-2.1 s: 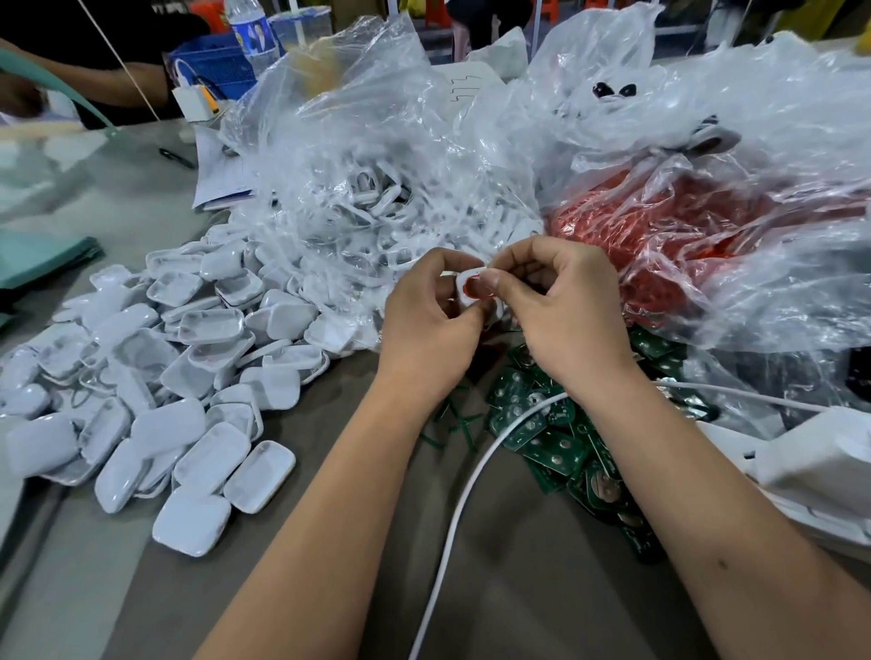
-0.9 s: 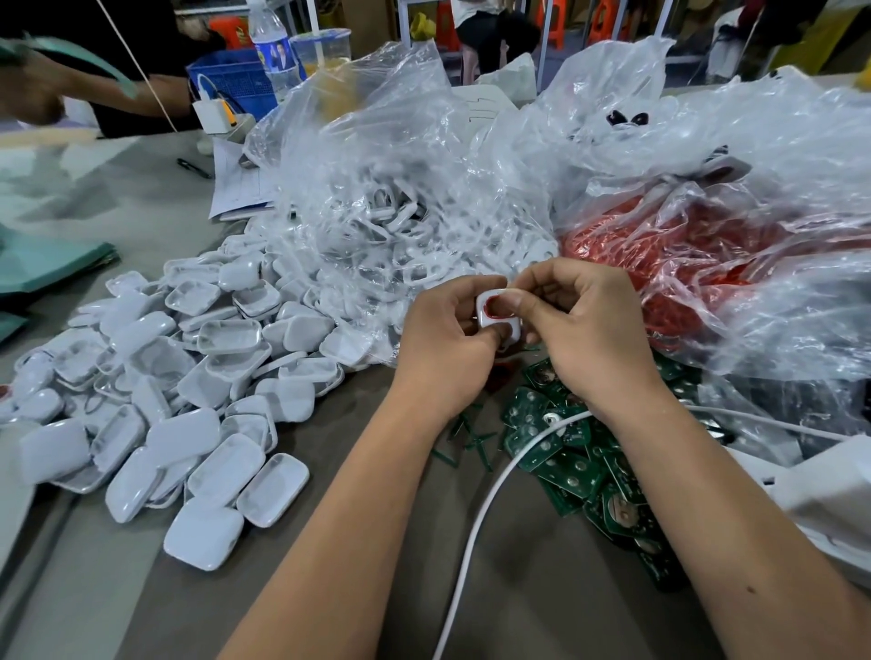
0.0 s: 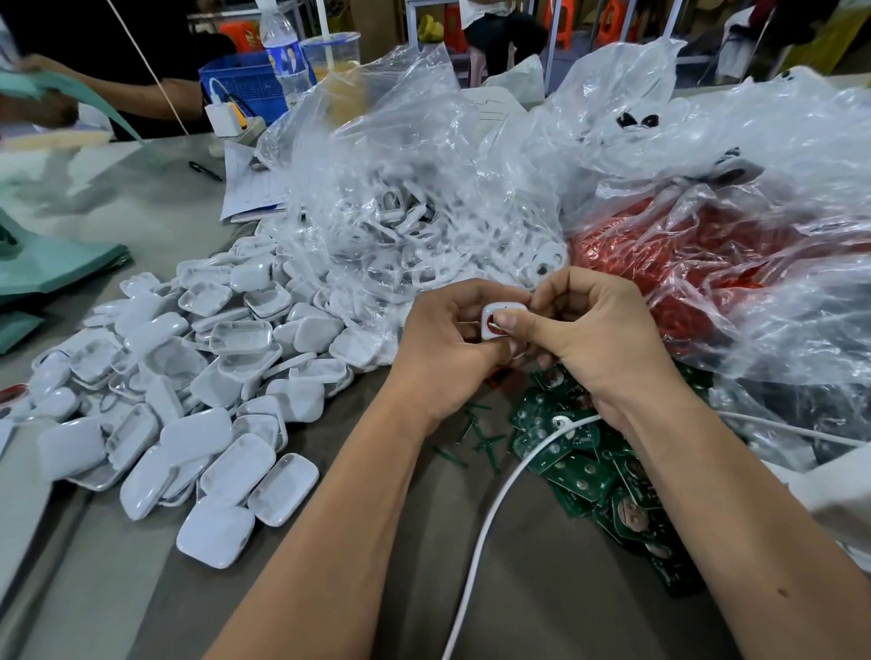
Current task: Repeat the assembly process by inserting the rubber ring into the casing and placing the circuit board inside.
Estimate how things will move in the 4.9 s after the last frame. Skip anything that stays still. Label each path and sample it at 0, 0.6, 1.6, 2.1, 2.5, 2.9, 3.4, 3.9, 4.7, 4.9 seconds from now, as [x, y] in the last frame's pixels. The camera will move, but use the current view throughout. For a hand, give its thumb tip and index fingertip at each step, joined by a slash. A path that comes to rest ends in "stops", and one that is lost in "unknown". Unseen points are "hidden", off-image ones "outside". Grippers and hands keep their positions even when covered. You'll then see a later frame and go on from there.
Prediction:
white plastic casing with holes: [504, 321] [497, 310] [499, 323] [559, 305] [858, 328] [865, 351] [812, 308] [439, 320] [459, 330] [460, 321]
red rubber ring: [498, 323] [495, 308] [497, 311] [559, 288] [857, 322] [839, 313] [816, 303] [672, 305] [489, 307] [451, 307]
black oval insert: hidden hidden hidden hidden hidden hidden outside [506, 280] [489, 293] [492, 294]
left hand: [511, 349]/[519, 308] [501, 326]/[512, 285] [507, 318]/[510, 295] [569, 303]/[577, 286] [863, 350]/[867, 336] outside [832, 324]/[831, 307] [455, 310]/[450, 304] [471, 298]/[473, 310] [476, 303]/[478, 304]
right hand: [496, 320]/[530, 314] [506, 301]/[516, 300] [508, 301]/[520, 306] [570, 266]/[594, 281] outside outside outside [514, 278]/[511, 283] [503, 296]/[494, 285] [501, 296]/[502, 301]

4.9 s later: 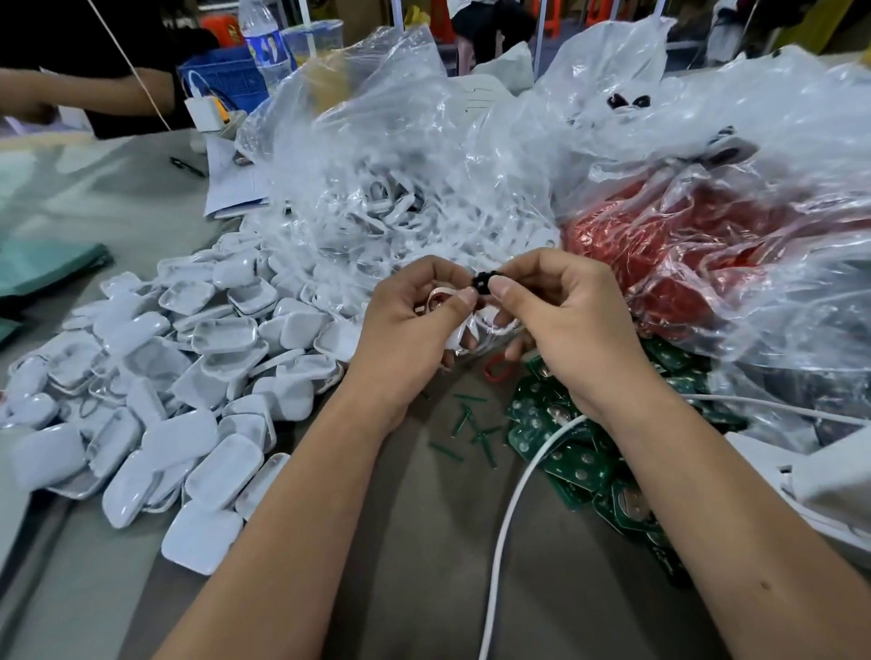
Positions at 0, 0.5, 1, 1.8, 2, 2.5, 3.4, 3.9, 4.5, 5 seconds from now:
white plastic casing with holes: [452, 312] [468, 302] [474, 309] [485, 305] [486, 284] [473, 270] [497, 293] [675, 118] [624, 91] [636, 117]
red rubber ring: [442, 298] [478, 297] [490, 307] [498, 304] [503, 284] hidden hidden hidden hidden hidden
black oval insert: [485, 283] [504, 290] [491, 307] [498, 305] [505, 284] [499, 291] [490, 303] [662, 130] hidden hidden
left hand: [468, 293]/[470, 293] [488, 316]/[490, 276] [496, 330]/[494, 288] [507, 330]/[497, 278] [503, 308]/[485, 266] [487, 274]/[489, 268] [491, 304]/[507, 294] [663, 146]/[695, 141] [636, 105]/[654, 110] [633, 142]/[638, 149]
right hand: [493, 285]/[495, 289] [505, 287]/[499, 275] [486, 306]/[493, 294] [506, 283]/[504, 275] [519, 277]/[516, 255] [484, 293]/[490, 266] [587, 231]/[559, 231] [755, 3]/[762, 23] [720, 76]/[710, 92] [732, 139]/[715, 146]

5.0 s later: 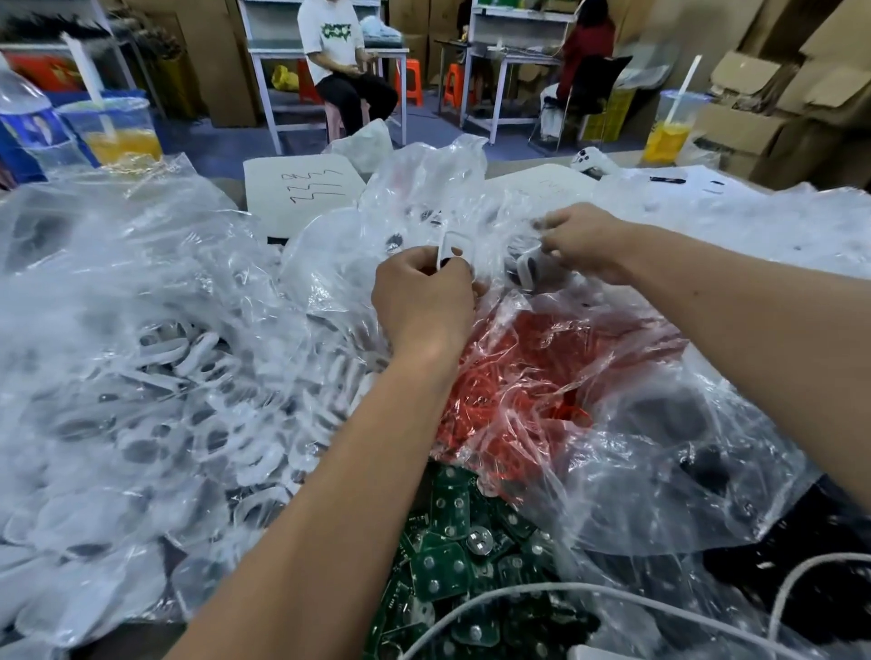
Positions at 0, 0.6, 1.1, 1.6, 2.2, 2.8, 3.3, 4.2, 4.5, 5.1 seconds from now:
white plastic casing with holes: [456, 250] [499, 265] [510, 269] [510, 270] [110, 398] [98, 443] [199, 451] [207, 468] [213, 468] [237, 474]
black oval insert: hidden [492, 274] [502, 276] [501, 279] [108, 423] [96, 462] [194, 469] [202, 486] [209, 486] [228, 491]
small white button disc: hidden hidden hidden hidden hidden hidden hidden hidden [271, 500] [297, 479]
left hand: [457, 275]/[464, 280] [494, 269]/[507, 283] [507, 276]/[499, 293] [499, 285]/[500, 300] [98, 413]/[133, 416] [102, 463]/[117, 449] [194, 473]/[187, 426] [209, 478]/[206, 445] [221, 476]/[213, 437] [236, 485]/[241, 443]
right hand: [554, 251]/[542, 254] [579, 263]/[571, 258] [602, 242]/[588, 229] [601, 184]/[623, 203] [206, 274]/[217, 356] [223, 572]/[218, 602] outside outside/[229, 656] [278, 500]/[281, 530] [303, 487]/[300, 479]

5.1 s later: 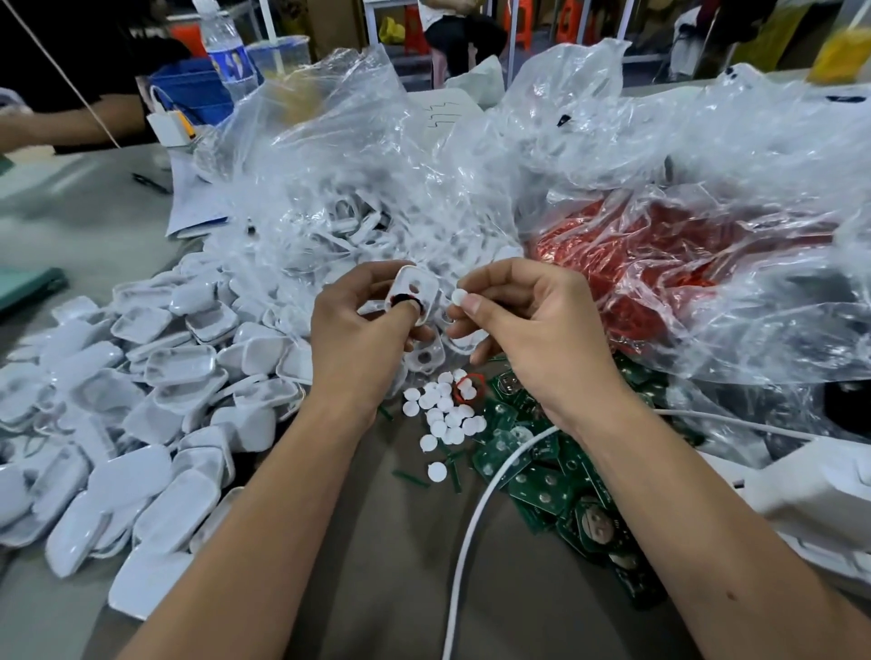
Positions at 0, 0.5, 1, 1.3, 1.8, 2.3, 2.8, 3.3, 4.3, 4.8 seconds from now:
white plastic casing with holes: [412, 294] [421, 291] [430, 300] [436, 304] [452, 310] [457, 310] [462, 312] [468, 311] [487, 304] [529, 304]
black oval insert: [406, 305] [414, 302] [422, 309] [428, 313] [441, 318] [448, 315] [456, 316] [457, 315] [486, 315] [528, 315]
small white button disc: [460, 295] [477, 295] [468, 297] [475, 292] [475, 296] [473, 296] [476, 297] [479, 298] hidden hidden
left hand: [412, 302]/[417, 271] [419, 299]/[427, 264] [423, 312]/[438, 274] [428, 316]/[445, 275] [441, 320]/[454, 291] [449, 318]/[465, 285] [456, 320]/[471, 285] [460, 318]/[477, 281] [468, 295]/[493, 274] [519, 354]/[514, 354]
right hand: [463, 303]/[463, 294] [472, 297]/[472, 289] [466, 308]/[462, 283] [468, 297]/[468, 283] [479, 299]/[477, 288] [477, 298]/[477, 294] [477, 297]/[477, 294] [480, 296]/[498, 288] [488, 286]/[498, 268] [525, 285]/[542, 271]

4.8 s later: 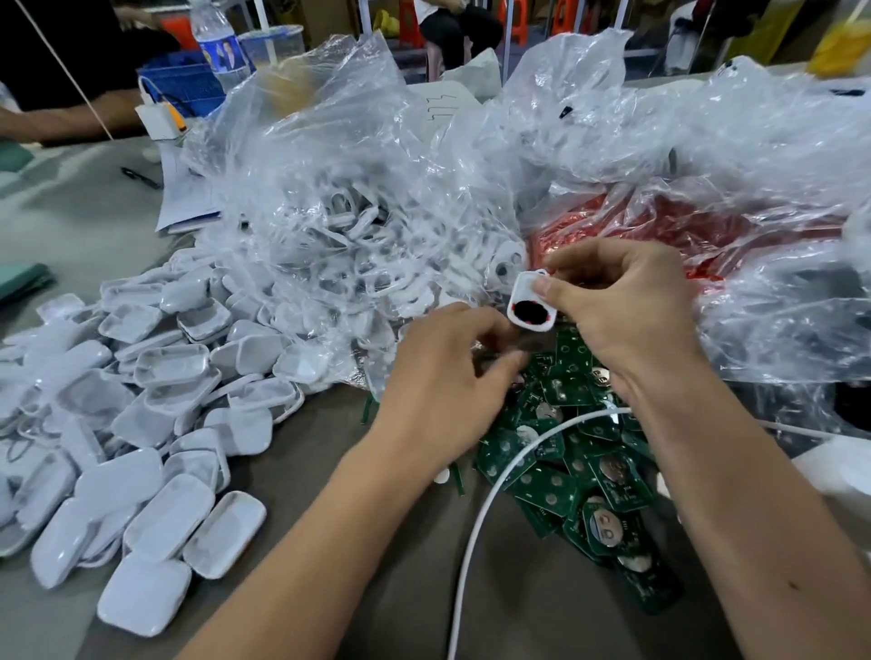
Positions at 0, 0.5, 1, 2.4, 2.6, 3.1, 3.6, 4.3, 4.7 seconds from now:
white plastic casing with holes: [532, 301] [526, 322] [500, 303] [494, 364] [486, 363] [486, 370] stops
black oval insert: [531, 312] [526, 332] [499, 314] [503, 368] [496, 364] stops
translucent rubber liner: hidden hidden hidden [544, 211] [530, 299] [501, 318] [496, 321] [486, 366] [485, 367]
left hand: [522, 351]/[518, 351] [490, 397]/[481, 386] [483, 289]/[517, 300] [506, 392]/[495, 355] [505, 394]/[493, 336] [497, 327]/[486, 296] [475, 326]/[469, 313] [434, 352]/[459, 336] [497, 395]/[482, 345]
right hand: [528, 281]/[545, 266] [524, 299]/[537, 290] [498, 284]/[509, 275] [549, 244]/[550, 251] [526, 296]/[565, 321] [522, 332]/[521, 316] [502, 288]/[504, 311] [488, 339]/[495, 338] [481, 351]/[501, 344]

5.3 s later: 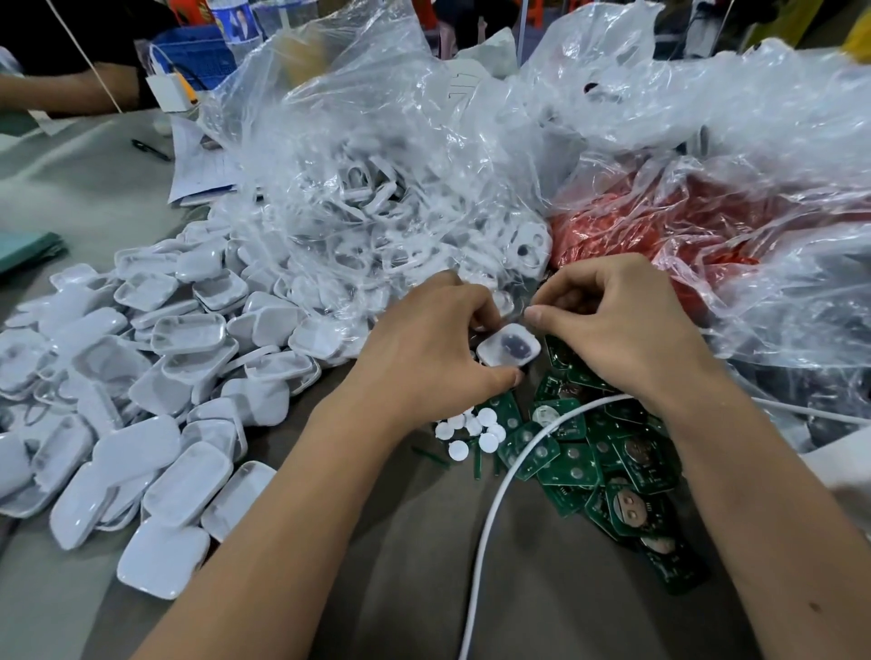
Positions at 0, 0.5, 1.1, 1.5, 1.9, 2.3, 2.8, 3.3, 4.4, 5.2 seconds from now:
white plastic casing with holes: [508, 347] [501, 349] [497, 345] [507, 292] [504, 263] [500, 277] [514, 293] [515, 293] [500, 272] [504, 271]
black oval insert: [516, 347] [512, 347] [506, 347] [518, 297] [511, 273] [499, 291] [512, 305] [514, 307] [498, 286] [506, 284]
translucent rubber liner: [508, 346] [501, 348] [497, 345] [510, 292] [507, 264] [500, 277] [514, 293] [515, 293] [501, 272] [504, 270]
left hand: [527, 368]/[502, 330] [524, 358]/[501, 330] [496, 367]/[497, 336] [482, 298]/[465, 248] [485, 265]/[514, 237] [480, 259]/[523, 260] [496, 277]/[531, 282] [498, 279]/[533, 282] [491, 255]/[531, 255] [491, 258]/[521, 249]
right hand: [522, 312]/[533, 314] [509, 347]/[503, 347] [507, 381]/[500, 332] [506, 327]/[525, 294] [497, 295]/[529, 272] [535, 264]/[537, 255] [521, 297]/[525, 292] [522, 298]/[526, 295] [496, 306]/[518, 245] [503, 288]/[515, 251]

